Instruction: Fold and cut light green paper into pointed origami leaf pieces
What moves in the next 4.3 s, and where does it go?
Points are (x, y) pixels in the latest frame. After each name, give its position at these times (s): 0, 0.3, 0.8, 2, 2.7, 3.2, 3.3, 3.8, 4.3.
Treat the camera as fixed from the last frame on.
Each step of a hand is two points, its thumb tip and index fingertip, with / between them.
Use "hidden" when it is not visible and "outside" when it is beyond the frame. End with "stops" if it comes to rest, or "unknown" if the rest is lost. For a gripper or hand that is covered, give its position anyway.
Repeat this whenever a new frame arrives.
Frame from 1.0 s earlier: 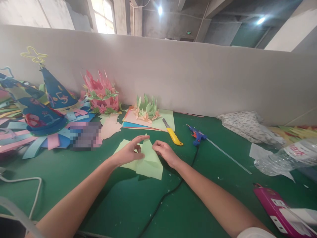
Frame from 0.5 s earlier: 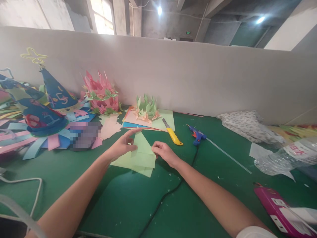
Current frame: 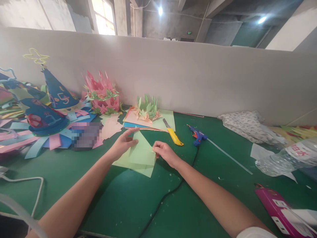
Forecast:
light green folded paper triangle: (142, 151) (141, 151) (147, 156) (147, 156) (150, 160) (154, 168) (153, 168) (144, 152) (141, 139)
left hand: (139, 140)/(141, 129) (139, 139)/(140, 129) (144, 146)/(146, 133) (140, 149)/(145, 133) (142, 153)/(148, 137) (146, 161)/(154, 142) (146, 161)/(155, 142) (137, 146)/(141, 129) (131, 136)/(130, 122)
right hand: (153, 149)/(155, 151) (153, 149)/(155, 151) (149, 151)/(148, 152) (148, 153)/(148, 153) (151, 145)/(151, 150) (154, 147)/(158, 149) (154, 147)/(158, 149) (154, 149)/(158, 150) (156, 140)/(154, 146)

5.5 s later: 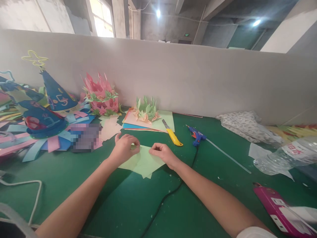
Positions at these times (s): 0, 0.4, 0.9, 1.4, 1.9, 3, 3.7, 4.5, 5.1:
light green folded paper triangle: (146, 161) (146, 159) (146, 157) (146, 136) (138, 162) (142, 164) (141, 163) (144, 164) (144, 164)
left hand: (137, 146)/(138, 148) (138, 141)/(140, 141) (130, 142)/(131, 144) (130, 133)/(129, 133) (137, 145)/(138, 140) (146, 150)/(147, 155) (143, 162)/(149, 155) (142, 163)/(147, 165) (142, 164)/(145, 165)
right hand: (149, 150)/(153, 153) (150, 149)/(153, 152) (152, 148)/(154, 149) (159, 141)/(157, 143) (150, 165)/(137, 165) (149, 158)/(149, 160) (150, 158)/(148, 155) (151, 161)/(150, 163) (151, 160)/(150, 162)

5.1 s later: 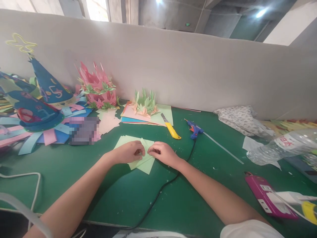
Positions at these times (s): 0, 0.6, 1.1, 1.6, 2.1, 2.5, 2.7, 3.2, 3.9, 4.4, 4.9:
light green folded paper triangle: (143, 156) (144, 156) (144, 155) (145, 153) (145, 151) (146, 150) (146, 149) (147, 154) (148, 150) stops
yellow utility knife: (171, 128) (171, 128) (171, 128) (171, 128) (171, 128) (171, 128) (171, 128) (171, 128) (171, 128) (169, 128) (162, 143)
left hand: (141, 156)/(144, 157) (142, 157)/(144, 158) (143, 157)/(144, 158) (142, 157)/(144, 158) (143, 157)/(143, 158) (141, 157)/(142, 158) (140, 157)/(141, 158) (143, 157)/(144, 159) (133, 171)/(144, 162) (150, 161)/(146, 149) (148, 154)/(144, 149)
right hand: (150, 153)/(149, 154) (150, 152)/(149, 152) (149, 152)/(149, 152) (156, 154)/(150, 158) (148, 161)/(142, 165) (143, 165)/(134, 170) (143, 166)/(133, 171) (161, 154)/(153, 160) (169, 142)/(161, 143) (176, 135)/(172, 130) (175, 140)/(168, 140)

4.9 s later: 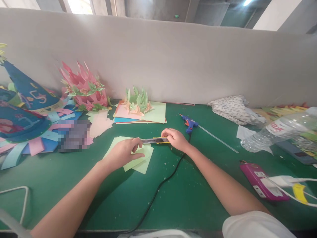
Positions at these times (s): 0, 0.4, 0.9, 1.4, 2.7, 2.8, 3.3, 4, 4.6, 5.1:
yellow utility knife: (157, 141) (155, 144) (160, 144) (161, 146) (162, 149) (162, 150) (162, 153) (158, 157) (153, 160) (151, 162)
left hand: (143, 154)/(139, 150) (144, 154)/(145, 141) (139, 151)/(141, 153) (140, 152)/(141, 157) (140, 151)/(147, 154) (140, 152)/(146, 155) (133, 154)/(147, 154) stops
right hand: (171, 137)/(163, 137) (157, 145)/(151, 142) (159, 148)/(152, 149) (156, 149)/(151, 150) (156, 154)/(151, 154) (157, 155)/(151, 155) (159, 156)/(153, 156) (157, 159)/(152, 158) (151, 162)/(147, 162) (147, 165)/(144, 165)

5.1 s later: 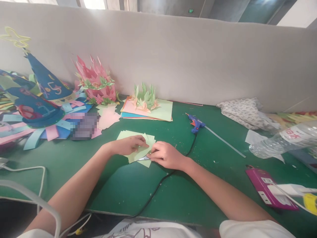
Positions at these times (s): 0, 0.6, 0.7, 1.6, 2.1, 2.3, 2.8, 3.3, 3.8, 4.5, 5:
light green folded paper triangle: (145, 147) (147, 147) (147, 147) (145, 144) (145, 144) (145, 144) (154, 135) (159, 130) (163, 116) stops
yellow utility knife: (155, 157) (162, 140) (164, 132) (180, 136) stops
light green paper strip: hidden hidden hidden (131, 144) (116, 119) (115, 122) (114, 126) stops
light green paper sheet: hidden hidden hidden hidden hidden hidden (136, 149) (142, 154) (141, 154) (142, 152) (145, 144)
stack of light green paper sheets: (136, 149) (136, 149) (136, 149) (136, 149) (136, 149) (136, 149) (137, 149) (140, 154) (140, 155) (141, 160) (141, 160)
left hand: (136, 149)/(150, 149) (141, 149)/(150, 146) (144, 154)/(150, 143) (138, 144)/(143, 131) (115, 124)/(116, 113) (114, 120)/(111, 111) (137, 152)/(141, 133) (142, 157)/(144, 139) (145, 141)/(141, 141) (144, 134)/(145, 135) (144, 138)/(143, 139)
right hand: (150, 159)/(148, 159) (164, 142)/(159, 139) (167, 136)/(163, 133) (153, 146)/(150, 143) (157, 146)/(154, 143) (157, 145)/(152, 142) (166, 135)/(160, 135) (170, 128)/(167, 128) (172, 128)/(170, 117) (156, 142)/(156, 132) (161, 136)/(160, 132)

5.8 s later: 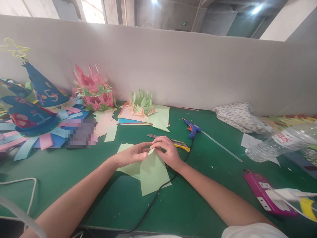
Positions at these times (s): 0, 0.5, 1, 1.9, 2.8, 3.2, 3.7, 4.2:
light green paper sheet: (154, 172) (148, 156) (146, 149) (153, 156) (154, 154) (154, 154) (155, 154) (155, 161)
left hand: (151, 155)/(156, 144) (145, 140)/(146, 139) (140, 136)/(135, 137) (148, 144)/(142, 139) (148, 152)/(145, 144) (148, 154)/(146, 146) (149, 151)/(146, 146) (149, 153)/(152, 152)
right hand: (155, 147)/(151, 149) (155, 144)/(153, 138) (155, 149)/(146, 147) (150, 147)/(150, 149) (153, 144)/(151, 144) (154, 144)/(151, 142) (154, 144)/(151, 143) (155, 140)/(153, 142)

